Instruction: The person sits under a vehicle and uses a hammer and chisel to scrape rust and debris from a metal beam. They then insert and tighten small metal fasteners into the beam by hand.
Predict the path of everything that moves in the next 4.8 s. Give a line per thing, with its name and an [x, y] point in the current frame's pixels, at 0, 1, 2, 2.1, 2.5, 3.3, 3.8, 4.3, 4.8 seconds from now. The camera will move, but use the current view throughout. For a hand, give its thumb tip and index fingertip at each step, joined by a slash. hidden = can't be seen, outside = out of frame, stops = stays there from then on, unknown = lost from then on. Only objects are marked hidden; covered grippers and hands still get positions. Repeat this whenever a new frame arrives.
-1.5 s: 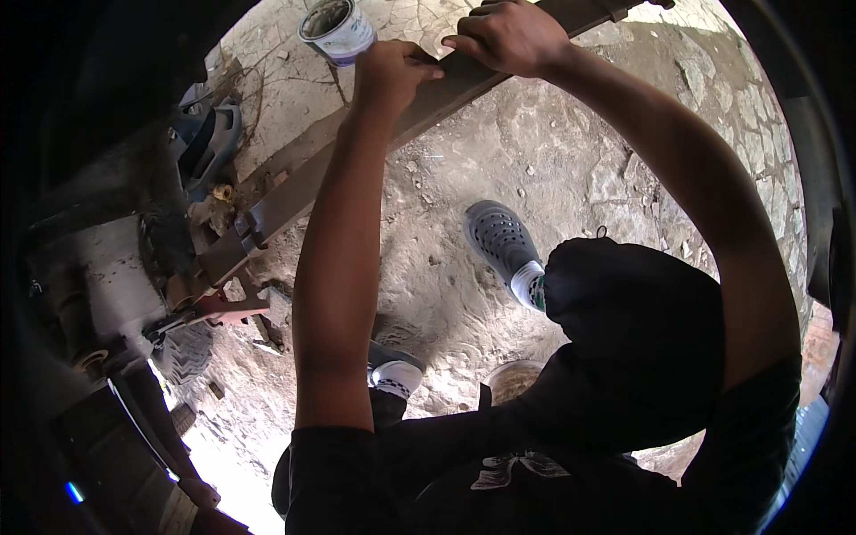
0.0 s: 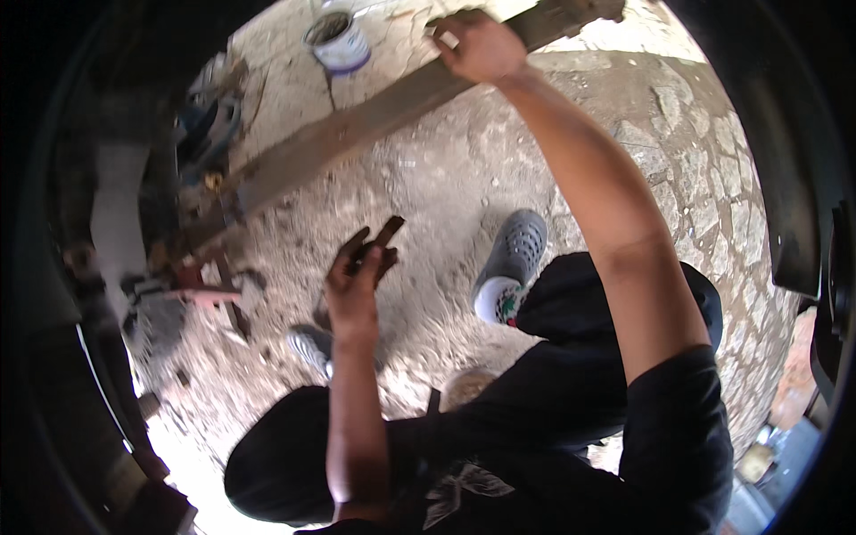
folded reddish-brown sandpaper strip: [385, 234] [300, 276] [330, 226] [346, 230] [365, 234] [343, 244] [359, 257] [345, 229] [287, 227]
left hand: [376, 250]/[369, 233] [352, 238]/[343, 213] [394, 225]/[378, 184] [399, 234]/[384, 190] [415, 245]/[401, 201] [414, 239]/[406, 213] [399, 227]/[407, 227] [416, 224]/[401, 217] [402, 212]/[401, 169]
right hand: [434, 36]/[438, 27] [396, 220]/[410, 206] [423, 230]/[417, 204] [426, 235]/[423, 215] [451, 215]/[447, 207] [437, 240]/[420, 204] [443, 236]/[433, 224] [441, 216]/[435, 197] [434, 172]/[412, 159]

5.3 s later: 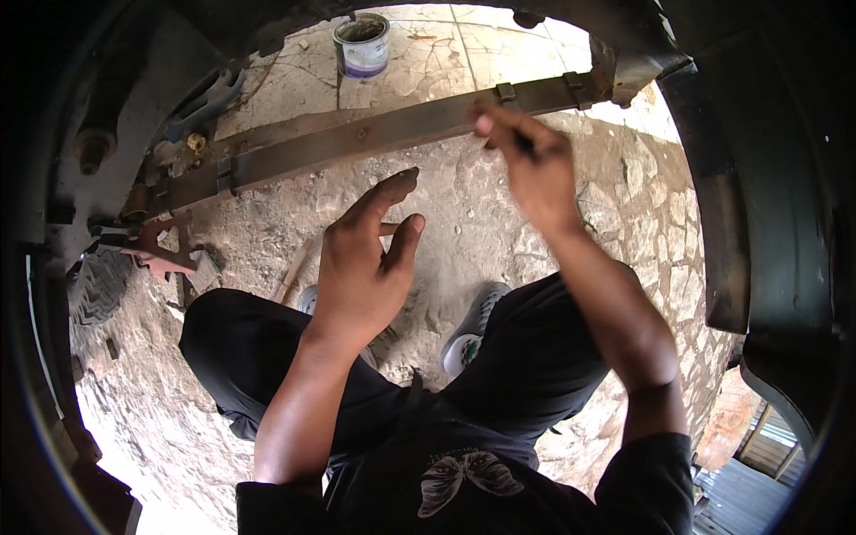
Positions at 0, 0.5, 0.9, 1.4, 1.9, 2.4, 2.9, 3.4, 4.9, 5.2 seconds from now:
folded reddish-brown sandpaper strip: [479, 112] [486, 103] hidden hidden hidden [436, 214] [436, 214] [412, 241] [403, 257] [415, 262]
left hand: [415, 218]/[416, 174] [417, 209]/[413, 173] [411, 236]/[408, 190] [395, 253]/[385, 204] [391, 260]/[382, 207] [391, 274]/[391, 217] [401, 253]/[388, 214] [399, 250]/[383, 218] [415, 241]/[410, 233] [422, 254]/[415, 244]
right hand: [484, 121]/[481, 115] [498, 113]/[498, 106] [468, 128]/[494, 84] [465, 145]/[495, 98] [466, 161]/[496, 107] [487, 189]/[508, 157] [438, 264]/[449, 242] [441, 248]/[447, 236] [436, 277]/[436, 244] [428, 279]/[429, 251]

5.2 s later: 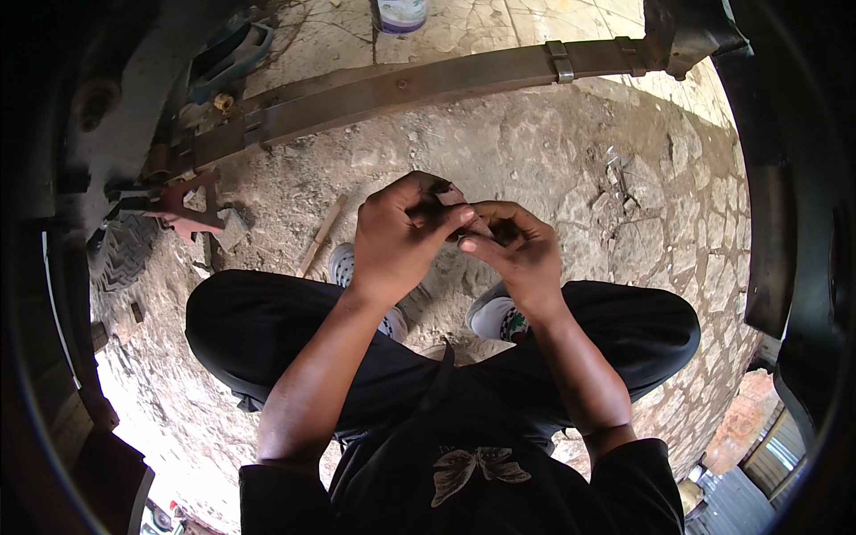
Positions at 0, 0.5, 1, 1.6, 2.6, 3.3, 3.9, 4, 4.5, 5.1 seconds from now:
folded reddish-brown sandpaper strip: [463, 210] [472, 209] [496, 204] [562, 197] [532, 66] [490, 44] [421, 131] outside [605, 148] [588, 53]
left hand: [461, 211]/[454, 200] [458, 203]/[455, 193] [454, 187]/[456, 192] [497, 216]/[513, 189] [466, 213]/[458, 179] [433, 215]/[434, 175] [444, 221]/[449, 196] [449, 224]/[453, 202] [470, 219]/[464, 205] [492, 210]/[490, 187]
right hand: [466, 238]/[469, 207] [479, 223]/[466, 204] [475, 228]/[466, 206] [506, 200]/[502, 183] [530, 82]/[524, 67] [515, 76]/[511, 67] [524, 214]/[510, 191] [511, 222]/[498, 199] [488, 209]/[478, 188] [578, 60]/[583, 54]

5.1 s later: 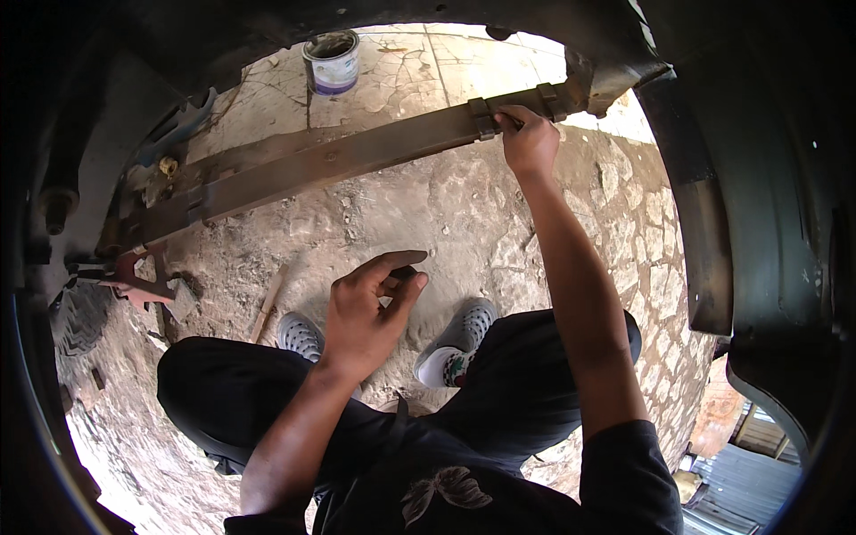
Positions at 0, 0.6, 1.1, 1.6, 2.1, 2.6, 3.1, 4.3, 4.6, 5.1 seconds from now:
left hand: [420, 281]/[417, 258] [403, 291]/[402, 271] [415, 298]/[417, 279] [401, 304]/[409, 281] [399, 307]/[405, 281] [398, 312]/[404, 286] [386, 300]/[400, 283] [386, 300]/[396, 284] [377, 298]/[388, 280] [375, 302]/[386, 282]
right hand: [499, 114]/[503, 107] [495, 105]/[499, 99] [496, 110]/[505, 103] [496, 110]/[533, 115] [492, 113]/[553, 145] [495, 110]/[524, 130] [489, 99]/[500, 124] [492, 113]/[515, 145] [490, 102]/[504, 130] [497, 112]/[505, 142]

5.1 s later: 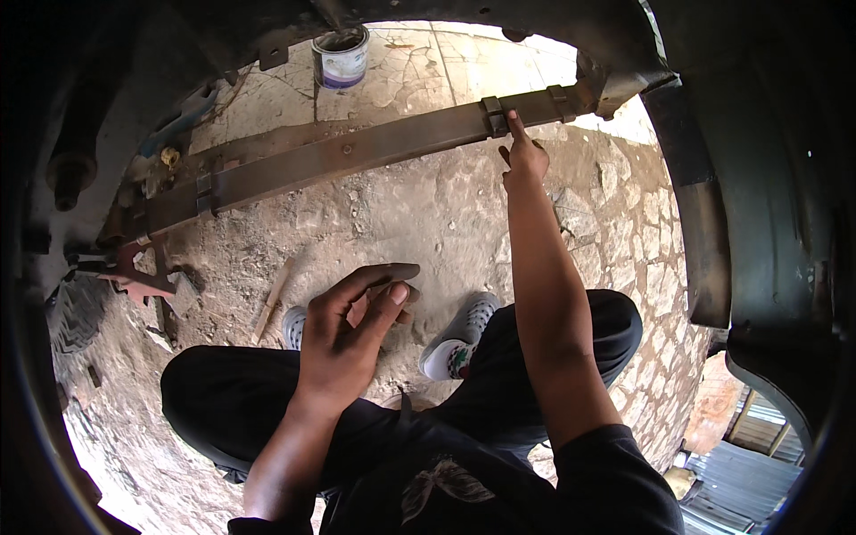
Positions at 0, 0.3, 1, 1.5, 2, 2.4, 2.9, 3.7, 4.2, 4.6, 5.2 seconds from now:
folded reddish-brown sandpaper strip: hidden [507, 185] [514, 220] [431, 273] [443, 275] [473, 257] [545, 182] [559, 137] [564, 123] hidden hidden
left hand: [405, 292]/[413, 273] [429, 287]/[435, 273] [462, 275]/[456, 247] [438, 278]/[429, 257] [434, 275]/[430, 257] [467, 242]/[461, 239] [552, 172]/[552, 176] [557, 135]/[554, 129] [540, 96]/[550, 84] [539, 93]/[551, 73] [506, 93]/[518, 78]
right hand: [509, 112]/[514, 142] [510, 178]/[503, 190] [516, 231]/[520, 232] [442, 277]/[444, 276] [445, 286]/[453, 265] [481, 283]/[499, 231] [616, 229]/[590, 220] [577, 131]/[562, 129] [570, 119]/[561, 121] [558, 101]/[552, 111] [550, 100]/[543, 116]

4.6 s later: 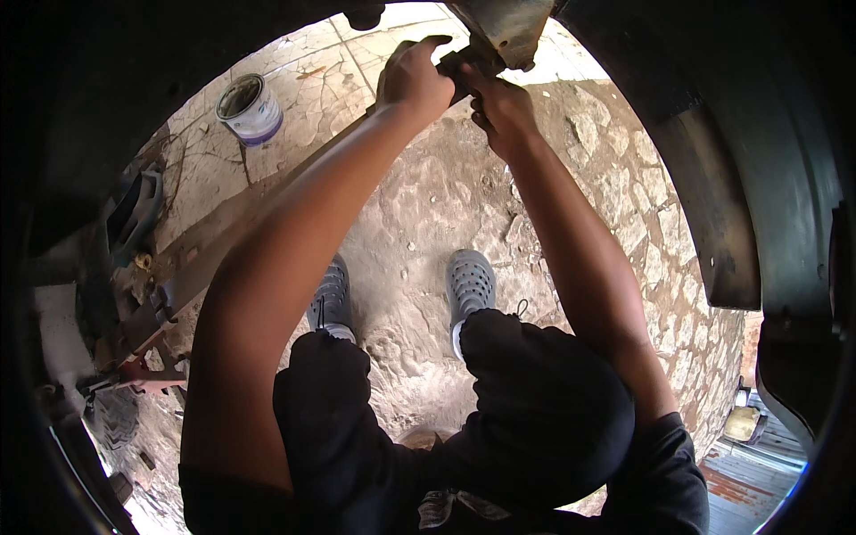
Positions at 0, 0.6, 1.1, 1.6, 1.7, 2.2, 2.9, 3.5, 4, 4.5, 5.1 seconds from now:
left hand: [434, 71]/[443, 40] [397, 88]/[410, 63] [384, 87]/[395, 66] [418, 133]/[387, 85] [417, 132]/[388, 87] [418, 132]/[393, 90] [418, 129]/[395, 87] [413, 134]/[392, 91] [417, 132]/[407, 93] [409, 128]/[387, 90] [388, 102]/[355, 76]
right hand: [463, 70]/[466, 83] [456, 72]/[460, 93] [455, 66]/[471, 79] [456, 72]/[471, 84] [463, 75]/[471, 83] [475, 78]/[463, 76] [473, 80]/[471, 85] [475, 82]/[474, 105] [428, 93]/[445, 103] [408, 89]/[426, 101] [398, 114]/[423, 126]

